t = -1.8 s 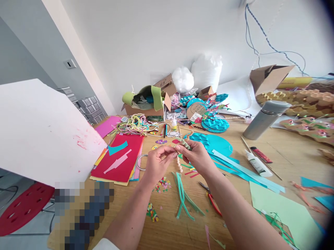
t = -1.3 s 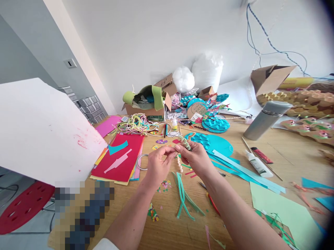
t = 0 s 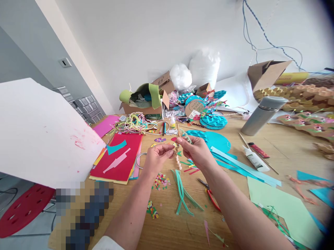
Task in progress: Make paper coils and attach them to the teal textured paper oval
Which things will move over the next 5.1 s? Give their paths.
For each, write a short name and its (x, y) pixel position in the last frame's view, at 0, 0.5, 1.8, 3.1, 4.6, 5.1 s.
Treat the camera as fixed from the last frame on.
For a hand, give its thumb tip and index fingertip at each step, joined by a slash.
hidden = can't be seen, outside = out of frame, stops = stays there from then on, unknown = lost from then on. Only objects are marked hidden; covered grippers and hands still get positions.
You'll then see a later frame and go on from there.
green paper coil: (186, 138) (183, 138) (184, 140) (183, 142) (192, 137) (195, 134)
peach paper coil: (176, 144) (174, 145) (174, 149) (175, 151) (168, 152) (171, 161)
left hand: (176, 150)/(174, 147) (176, 149)/(174, 150) (176, 148)/(176, 153) (176, 149)/(176, 152) (173, 151)/(169, 153) (172, 154)/(168, 158)
right hand: (177, 138)/(179, 145) (174, 139)/(175, 146) (172, 140)/(179, 150) (172, 145)/(175, 149) (179, 136)/(181, 141) (183, 134)/(185, 139)

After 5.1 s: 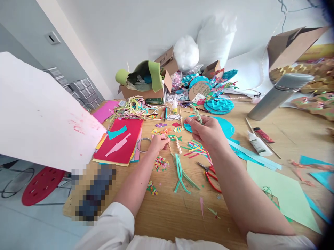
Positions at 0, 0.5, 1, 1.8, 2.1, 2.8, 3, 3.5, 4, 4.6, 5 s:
green paper coil: (198, 117) (200, 116) (178, 130) (168, 131) (167, 130) (173, 140) (174, 140) (176, 134) stops
left hand: (173, 138)/(169, 143) (175, 141)/(172, 143) (177, 132)/(176, 132) (163, 124)/(164, 124) (166, 124)/(165, 124) (177, 134)/(180, 136) (178, 132)/(179, 135) (179, 133)/(179, 137) (179, 133)/(178, 135) (180, 130)/(177, 134) (182, 131)/(179, 135)
right hand: (185, 118)/(186, 123) (187, 118)/(187, 122) (187, 112)/(170, 125) (171, 133)/(175, 136) (168, 132)/(172, 135) (179, 125)/(176, 127) (178, 125)/(179, 128) (177, 125)/(176, 132) (174, 131)/(180, 136) (178, 124)/(179, 133) (175, 125)/(180, 134)

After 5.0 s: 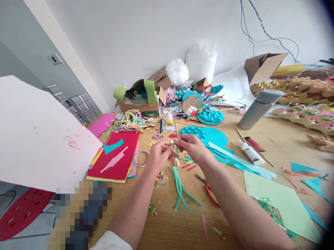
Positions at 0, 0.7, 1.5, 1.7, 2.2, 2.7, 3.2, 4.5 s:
green paper coil: (172, 144) (163, 144) (164, 143) (165, 142) (165, 141) (164, 141) (164, 138) (180, 159)
left hand: (178, 144)/(175, 148) (162, 135)/(159, 139) (165, 137)/(164, 139) (165, 136)/(163, 138) (168, 138)/(167, 141) (161, 135)/(158, 138) (162, 135)/(161, 136) (154, 137)/(152, 133)
right hand: (171, 139)/(177, 146) (164, 143)/(164, 144) (165, 146)/(162, 145) (166, 145)/(164, 145) (164, 144)/(165, 147) (167, 142)/(169, 152) (165, 145)/(168, 151) (183, 158)/(185, 165)

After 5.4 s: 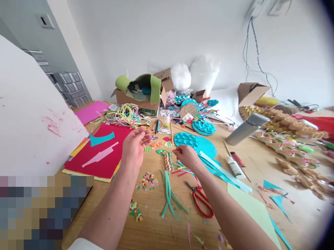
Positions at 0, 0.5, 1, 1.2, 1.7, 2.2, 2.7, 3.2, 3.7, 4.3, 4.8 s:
thin wooden stick: (172, 133) (174, 132) (176, 131) (183, 148) (156, 175) (220, 125) (202, 113) (167, 128) (160, 135) (175, 144) (182, 139)
mint green paper strip: (167, 198) (167, 198) (167, 198) (167, 198) (168, 198) (191, 147) (154, 118) (135, 144) (133, 145) (162, 167) (161, 157)
left hand: (147, 134)/(143, 130) (142, 132)/(138, 128) (145, 133)/(143, 128) (146, 133)/(145, 128) (146, 134)/(145, 129) (175, 149)/(171, 148) (167, 140)/(165, 141) (161, 137)/(156, 133) (161, 137)/(155, 135) (169, 146)/(172, 144) (176, 145)/(172, 138)

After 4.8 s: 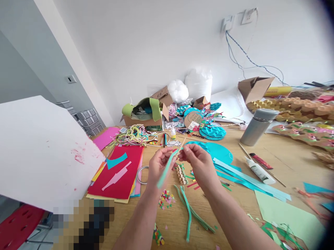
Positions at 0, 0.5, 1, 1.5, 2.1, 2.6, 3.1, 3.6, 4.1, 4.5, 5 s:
thin wooden stick: (179, 149) (165, 152) (151, 155) (155, 154) (175, 159) (177, 156) (176, 158) (176, 154) (176, 155) stops
mint green paper strip: (166, 169) (211, 172) (201, 195) (197, 196) (204, 192) (197, 182) (198, 183) (202, 185) (199, 185) (198, 184) (198, 187)
left hand: (178, 156)/(174, 150) (168, 153)/(167, 150) (147, 146)/(145, 147) (146, 146)/(142, 147) (177, 162)/(180, 162) (177, 159)/(179, 155) (178, 161)/(180, 159) (173, 159)/(180, 151) (172, 160)/(181, 152) (173, 159)/(180, 152) (177, 157)/(177, 158)
right hand: (184, 146)/(184, 151) (207, 136)/(209, 140) (170, 162)/(169, 169) (169, 160)/(173, 169) (178, 155)/(180, 162) (179, 154)/(176, 149) (177, 155)/(175, 153) (176, 153)/(178, 161) (176, 154)/(178, 160) (176, 153)/(178, 160) (175, 156)/(177, 163)

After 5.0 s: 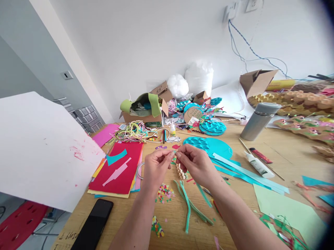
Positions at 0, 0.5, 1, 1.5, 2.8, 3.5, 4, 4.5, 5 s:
thin wooden stick: (174, 153) (173, 153) (173, 154) (168, 153) (180, 161) (176, 153) (174, 151) (173, 152) (178, 153)
mint green paper strip: (197, 183) (194, 182) (194, 184) (181, 180) (177, 143) (182, 151) (176, 152) (176, 155) (182, 154)
left hand: (176, 153)/(176, 154) (175, 153)/(171, 154) (173, 152)/(172, 154) (173, 151)/(169, 153) (187, 162)/(185, 166) (179, 156)/(174, 162) (174, 152)/(175, 150) (174, 150)/(172, 148) (181, 155)/(179, 150)
right hand: (175, 152)/(177, 159) (174, 154)/(175, 161) (172, 155)/(176, 162) (177, 156)/(171, 152) (179, 157)/(186, 160) (180, 152)/(175, 151) (178, 155)/(179, 162) (174, 155)/(174, 159) (181, 156)/(183, 162)

